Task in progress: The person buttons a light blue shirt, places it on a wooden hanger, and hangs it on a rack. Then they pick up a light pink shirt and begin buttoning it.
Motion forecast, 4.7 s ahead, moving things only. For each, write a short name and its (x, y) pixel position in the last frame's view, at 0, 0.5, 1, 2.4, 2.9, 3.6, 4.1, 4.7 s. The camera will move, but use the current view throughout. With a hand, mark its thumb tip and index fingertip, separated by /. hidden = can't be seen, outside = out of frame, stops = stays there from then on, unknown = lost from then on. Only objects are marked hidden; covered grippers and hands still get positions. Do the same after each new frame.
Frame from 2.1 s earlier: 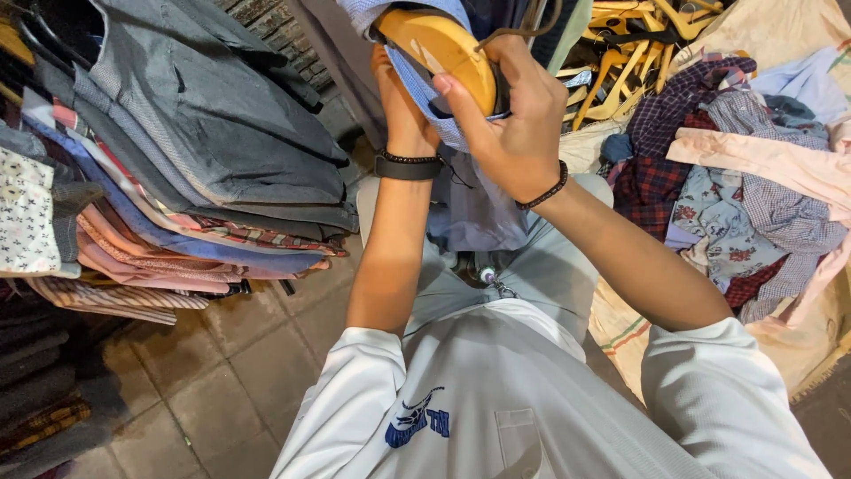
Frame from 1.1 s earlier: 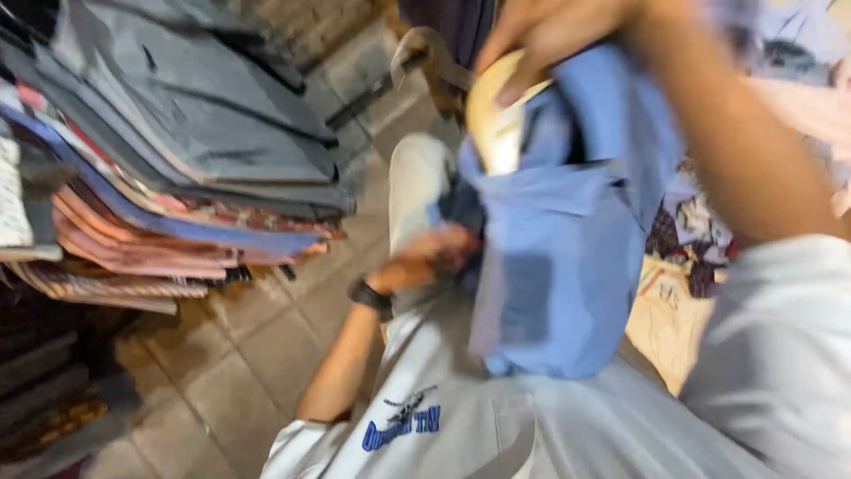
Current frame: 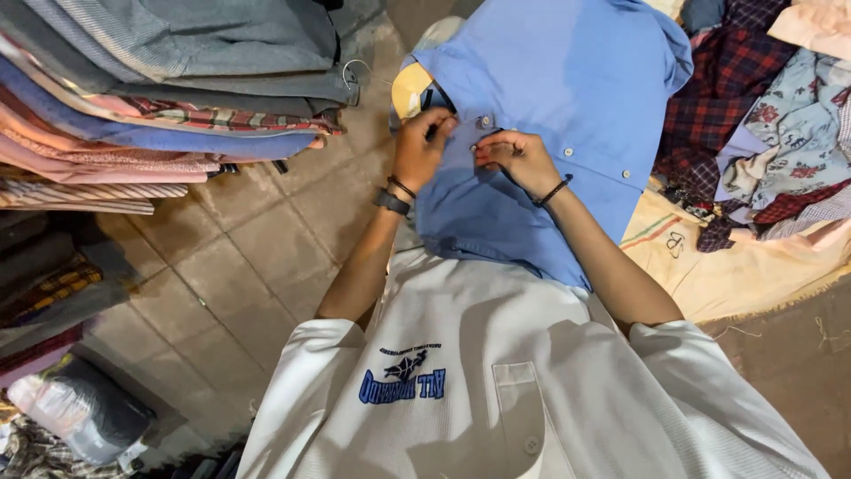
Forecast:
left hand: (450, 121)/(456, 121) (461, 141)/(468, 138) (457, 127)/(454, 120) (478, 146)/(481, 143) (478, 146)/(477, 141) (479, 150)/(481, 148) (472, 147)/(478, 145) (476, 142)/(483, 142)
right hand: (487, 152)/(479, 143) (471, 147)/(474, 142) (475, 143)/(473, 142) (480, 142)/(480, 146) (478, 146)/(476, 147) (480, 145)/(482, 150) (482, 141)/(482, 142) (486, 135)/(483, 150)

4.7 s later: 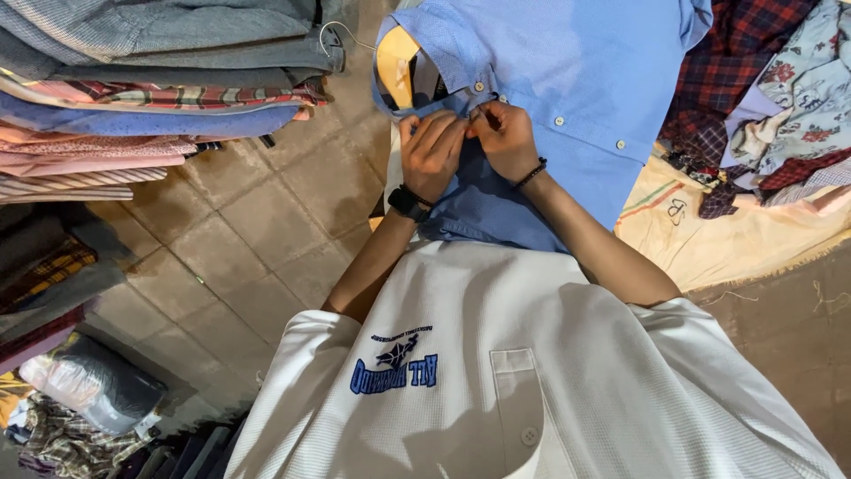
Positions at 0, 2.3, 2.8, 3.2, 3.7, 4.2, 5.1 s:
light blue shirt: (552, 106) outside outside (508, 5) outside outside outside
wooden hanger: (395, 63) hidden outside outside (570, 36) (579, 20) outside
left hand: (460, 121)/(468, 120) outside (484, 39)/(509, 1) (494, 10)/outside (503, 44)/(525, 2) (510, 36)/outside outside
right hand: (473, 110)/(470, 126) outside outside outside outside outside (557, 3)/outside

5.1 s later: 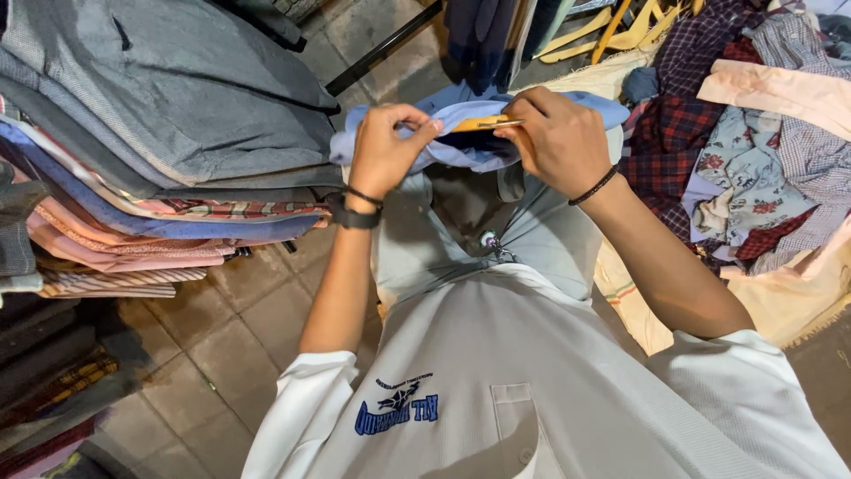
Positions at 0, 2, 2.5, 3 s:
light blue shirt: (468, 126) (519, 86) (510, 101) (530, 96)
wooden hanger: (484, 124) outside outside outside
left hand: (438, 123)/(433, 129) (461, 2)/outside outside outside

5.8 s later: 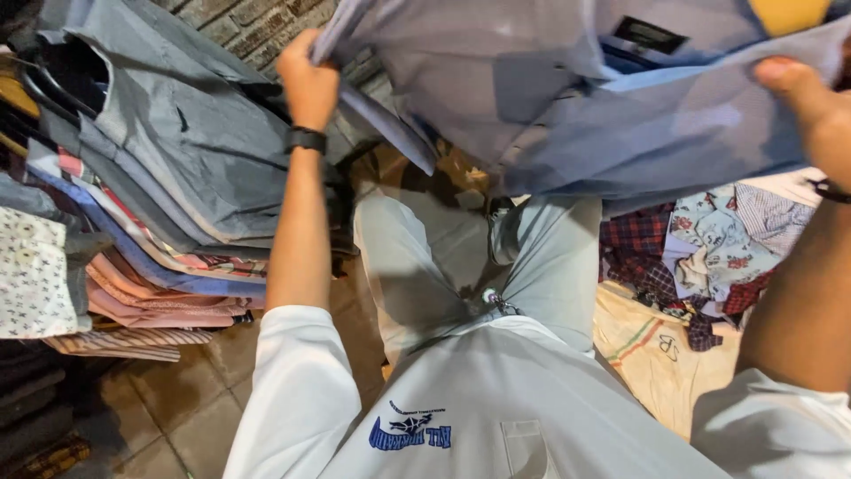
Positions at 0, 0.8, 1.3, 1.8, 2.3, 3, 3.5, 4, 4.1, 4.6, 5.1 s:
light blue shirt: (572, 106) (483, 117) (448, 73) (456, 68) (474, 147) stops
wooden hanger: (790, 16) (519, 3) hidden hidden hidden hidden hidden hidden hidden hidden hidden
light pink shirt: (785, 186) (785, 186) (785, 186) (785, 186) (785, 186) (785, 186) (785, 186) (767, 170) (774, 167) outside (841, 186)
right hand: (754, 67)/(764, 58) (530, 69)/(527, 52) outside outside (599, 251)/(633, 238) (484, 232)/(480, 228) (686, 225)/(685, 211) (786, 192)/(794, 202) (792, 191)/(790, 199) (777, 204)/(770, 204) outside/(835, 213)

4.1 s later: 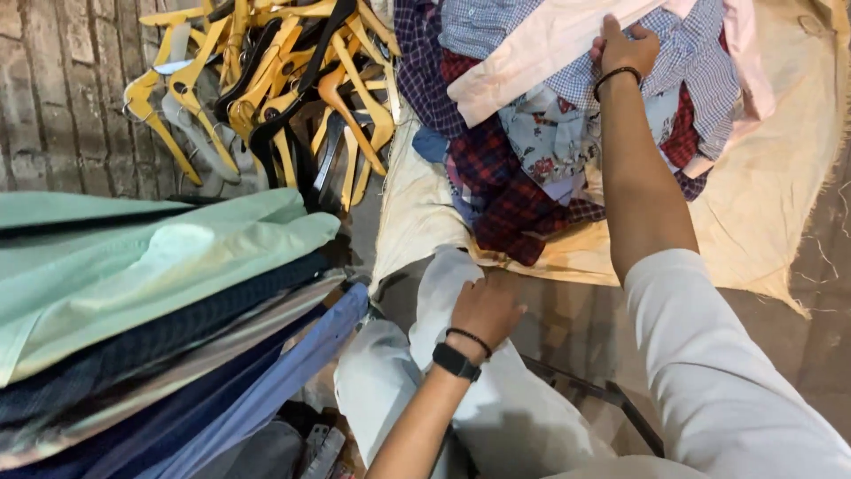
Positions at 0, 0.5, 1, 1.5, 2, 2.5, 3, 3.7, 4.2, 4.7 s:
light pink shirt: (558, 37) (640, 44) (628, 80) outside outside outside outside outside outside outside
left hand: (524, 308)/(509, 294) (534, 152)/(551, 116) (556, 223)/(530, 146) (721, 82)/(747, 20) unknown
right hand: (608, 25)/(615, 38) (590, 133)/(585, 137) (685, 19)/(671, 41) (748, 198)/(734, 174) outside outside (446, 476)/(418, 454) outside outside unknown

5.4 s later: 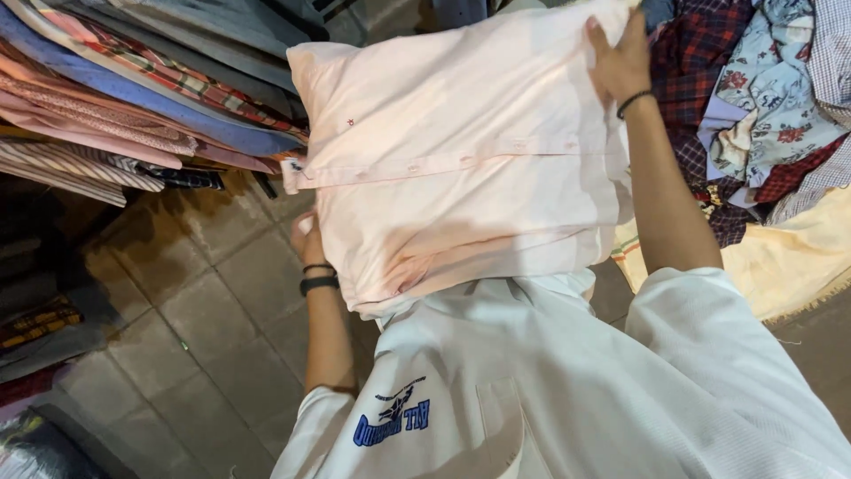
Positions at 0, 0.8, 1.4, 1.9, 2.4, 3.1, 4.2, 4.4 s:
light pink shirt: (459, 153) (458, 162) (454, 148) (443, 156) (439, 155) (443, 155) (447, 161) (447, 164)
left hand: (320, 217)/(313, 215) (456, 165)/(457, 151) (539, 134)/(544, 143) (556, 127)/(551, 137) (551, 118)/(537, 130) (548, 119)/(544, 131) (310, 167)/(325, 162) (329, 192)/(333, 191)
right hand: (596, 19)/outside (581, 100)/(608, 78) (565, 154)/(565, 158) (563, 155)/(564, 143) (554, 140)/(558, 136) (554, 137)/(556, 136) (553, 109)/(562, 94) (570, 115)/(566, 106)

